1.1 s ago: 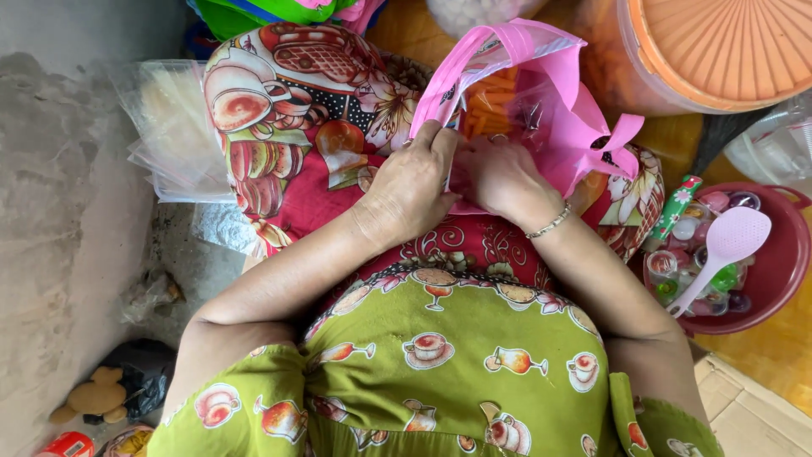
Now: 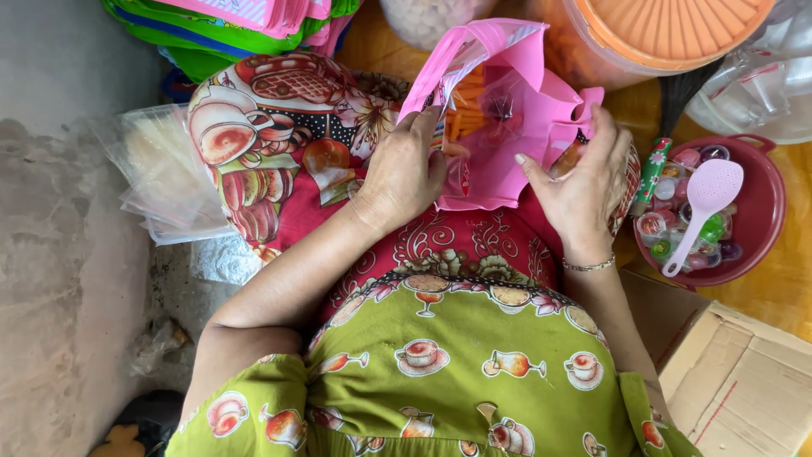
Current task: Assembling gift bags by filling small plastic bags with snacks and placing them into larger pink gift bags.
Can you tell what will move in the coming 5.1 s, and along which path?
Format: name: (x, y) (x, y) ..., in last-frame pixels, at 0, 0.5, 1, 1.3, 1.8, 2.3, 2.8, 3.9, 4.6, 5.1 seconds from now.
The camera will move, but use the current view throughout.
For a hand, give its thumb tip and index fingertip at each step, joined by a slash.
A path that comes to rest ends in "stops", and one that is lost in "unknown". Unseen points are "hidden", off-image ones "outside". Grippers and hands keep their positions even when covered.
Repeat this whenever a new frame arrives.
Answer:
left hand: (436, 155)/(439, 108) (438, 157)/(442, 114) (438, 160)/(443, 117) (444, 161)/(449, 117) (459, 155)/(475, 123) (477, 154)/(507, 114) (477, 158)/(507, 118) (486, 168)/(506, 129) (493, 156)/(499, 141) (497, 153)/(504, 139)
right hand: (518, 156)/(580, 111) (618, 160)/(619, 151) (545, 170)/(569, 160) (551, 156)/(566, 156) (529, 146)/(531, 149) (523, 143)/(524, 148) (511, 143)/(512, 148) (499, 150)/(503, 147) (510, 149)/(505, 147) (508, 146)/(505, 141)

